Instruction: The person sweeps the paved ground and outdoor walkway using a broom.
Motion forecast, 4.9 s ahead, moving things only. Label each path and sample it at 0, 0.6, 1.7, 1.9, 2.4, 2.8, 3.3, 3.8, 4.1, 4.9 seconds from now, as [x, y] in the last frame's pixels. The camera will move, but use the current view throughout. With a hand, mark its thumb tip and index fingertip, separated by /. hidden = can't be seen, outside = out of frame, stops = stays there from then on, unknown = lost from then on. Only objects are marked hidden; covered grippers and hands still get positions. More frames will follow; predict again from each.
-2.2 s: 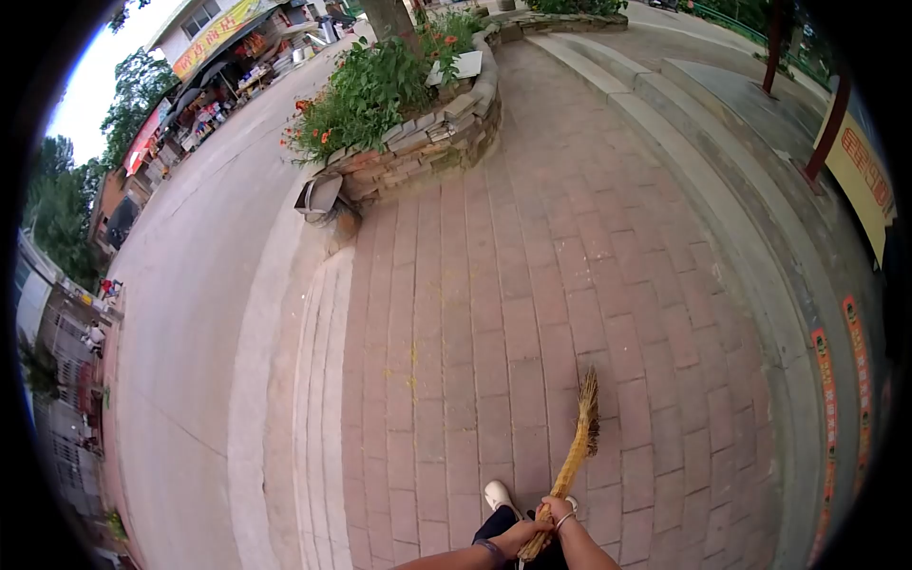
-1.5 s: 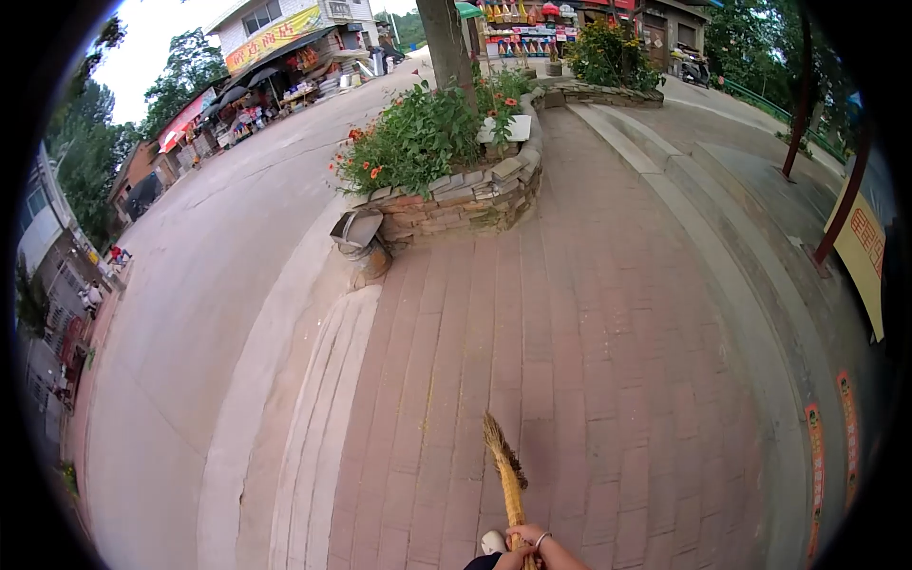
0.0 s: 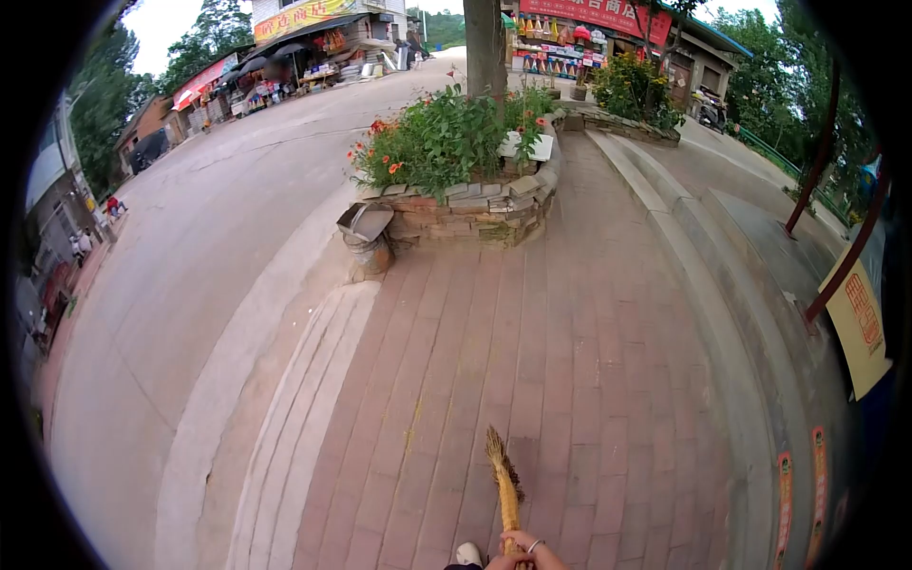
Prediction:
straw broom: [507, 493] [600, 430] [439, 444] [397, 432] [363, 471] [431, 476] [355, 511] [388, 568] [321, 552] [292, 535]
left hand: [528, 557]/[528, 561] [589, 488]/[587, 489] [445, 494]/[445, 493] [434, 499]/[430, 494] [389, 525]/[388, 523] [422, 555]/[427, 554] outside outside outside outside
right hand: [501, 537]/[501, 543] [577, 469]/[575, 474] [430, 485]/[435, 488] [405, 473]/[409, 475] [371, 510]/[374, 513] [415, 533]/[421, 533] outside/[373, 569] outside outside [275, 569]/[280, 569]

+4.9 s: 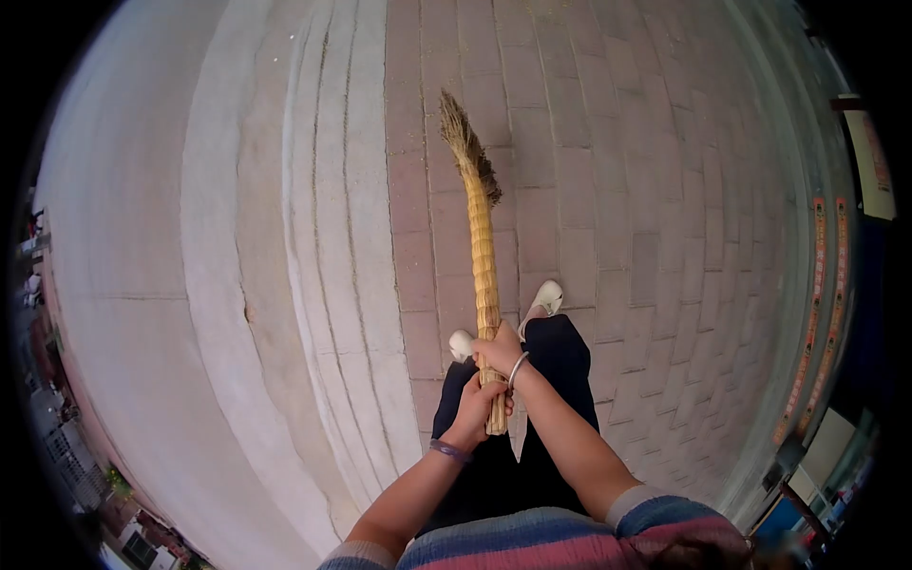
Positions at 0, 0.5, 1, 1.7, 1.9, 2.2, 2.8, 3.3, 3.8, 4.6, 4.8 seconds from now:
straw broom: [482, 249] [394, 166] [421, 89] outside outside outside outside outside outside outside outside
left hand: [504, 385]/[502, 380] [474, 263]/[474, 259] [488, 146]/[490, 146] [546, 32]/[546, 36] [547, 4]/[546, 8] outside outside outside outside outside outside
right hand: [474, 342]/[481, 337] [424, 247]/[431, 243] [435, 151]/[438, 160] [508, 33]/[515, 38] outside/[511, 8] outside outside outside outside outside/[491, 3] outside

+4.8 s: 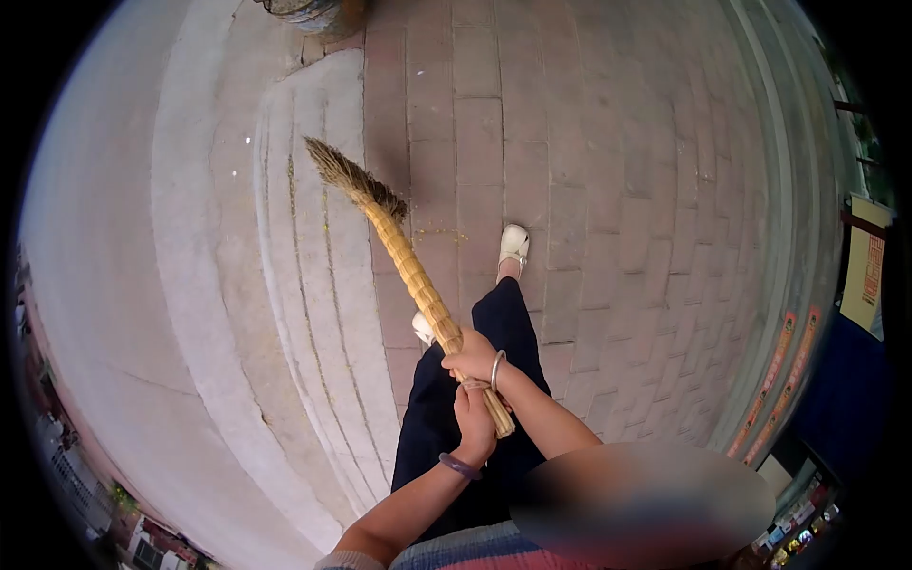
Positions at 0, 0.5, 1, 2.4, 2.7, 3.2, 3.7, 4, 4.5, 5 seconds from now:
straw broom: [408, 268] [364, 265] [401, 325] [278, 407] [271, 434] [446, 474] [462, 502] [455, 497] [543, 518] [432, 545]
left hand: [471, 378]/[485, 381] [390, 349]/[409, 354] [398, 431]/[407, 436] [354, 454]/[363, 452] [338, 447]/[346, 442] [418, 456]/[418, 454] [456, 489]/[461, 485] [449, 493]/[449, 490] [515, 516]/[516, 513] [454, 546]/[455, 539]
right hand: [446, 362]/[449, 343] [386, 328]/[399, 305] [396, 404]/[407, 397] [338, 445]/[344, 442] [329, 440]/[331, 436] [458, 452]/[459, 445] [478, 484]/[478, 480] [460, 482]/[463, 476] [543, 507]/[543, 503] [448, 535]/[448, 533]

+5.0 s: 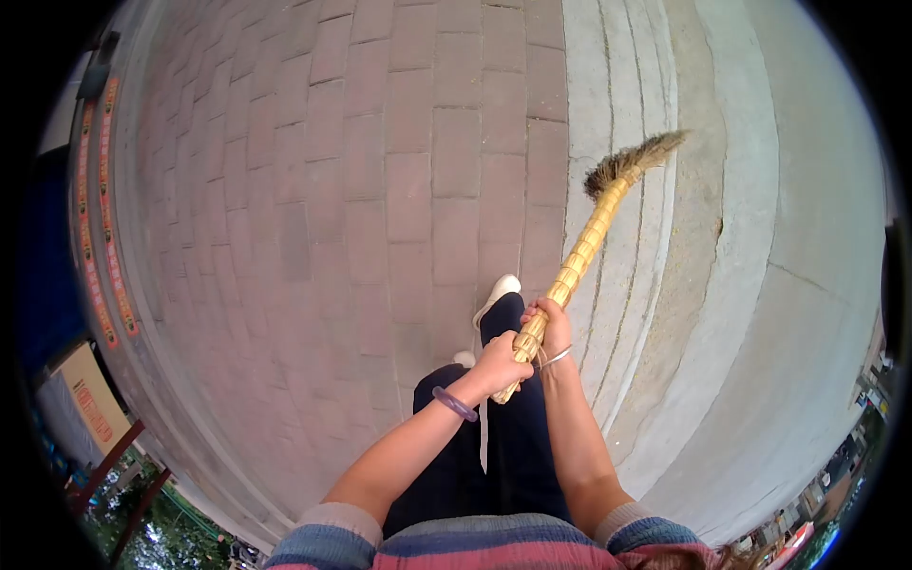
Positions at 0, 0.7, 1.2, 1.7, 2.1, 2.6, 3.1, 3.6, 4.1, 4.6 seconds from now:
straw broom: [587, 245] [601, 75] outside outside outside outside outside hidden hidden outside
left hand: [528, 370]/[524, 352] [563, 167]/[552, 159] [619, 48]/[611, 48] outside outside outside outside unknown
right hand: [540, 299]/[539, 301] [559, 122]/[558, 129] [577, 26]/[576, 31] outside outside outside outside unknown

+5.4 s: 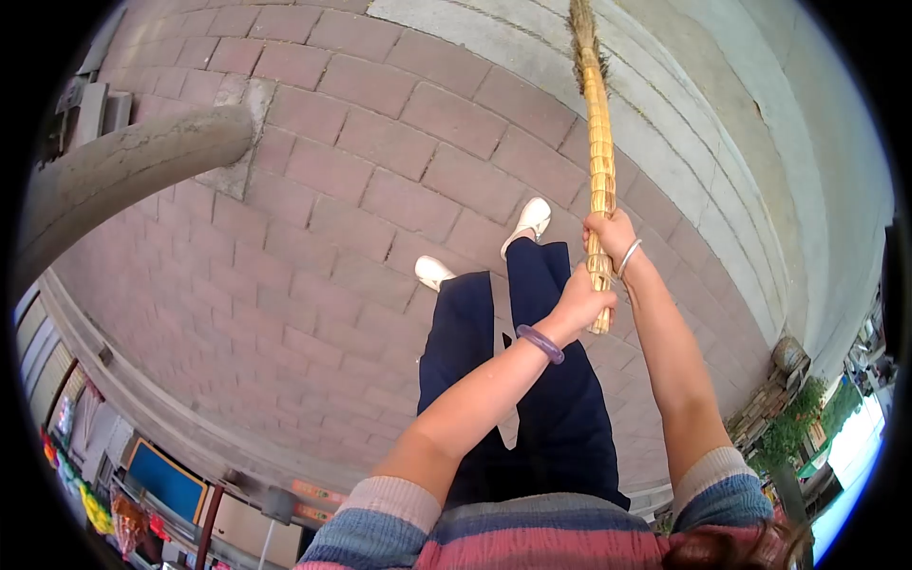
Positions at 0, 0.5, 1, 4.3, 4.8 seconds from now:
straw broom: [600, 150] [569, 202] [600, 210] [588, 379] [584, 383]
left hand: [614, 301]/[604, 279] [649, 332]/[643, 318] [678, 350]/[671, 333] unknown
right hand: [587, 221]/[589, 226] [596, 280]/[598, 283] [622, 296]/[622, 295] [563, 381]/[552, 382] unknown

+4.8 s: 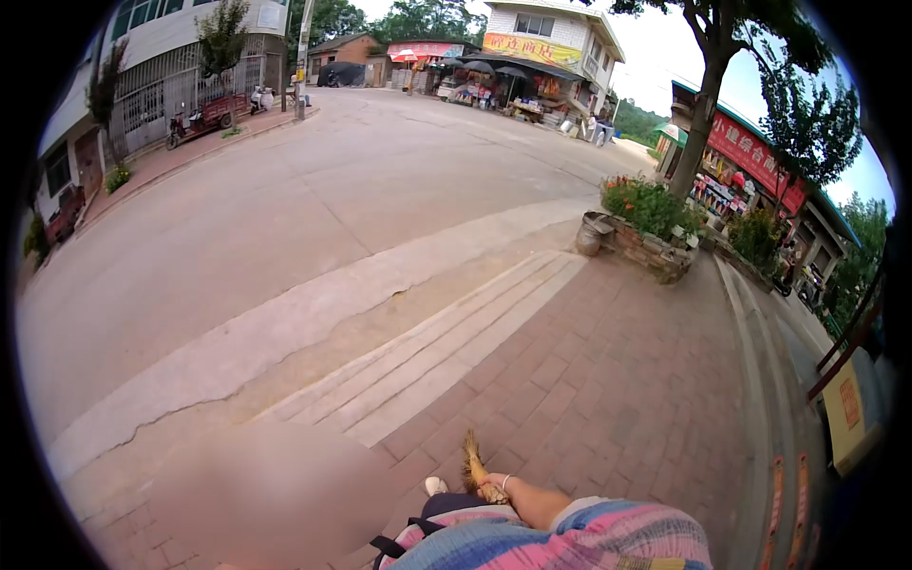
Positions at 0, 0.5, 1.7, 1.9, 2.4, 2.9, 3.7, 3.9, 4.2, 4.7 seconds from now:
straw broom: [463, 470] [464, 472] [172, 487] [179, 517] [189, 512] [198, 502] [171, 460] [158, 508] outside [151, 564]

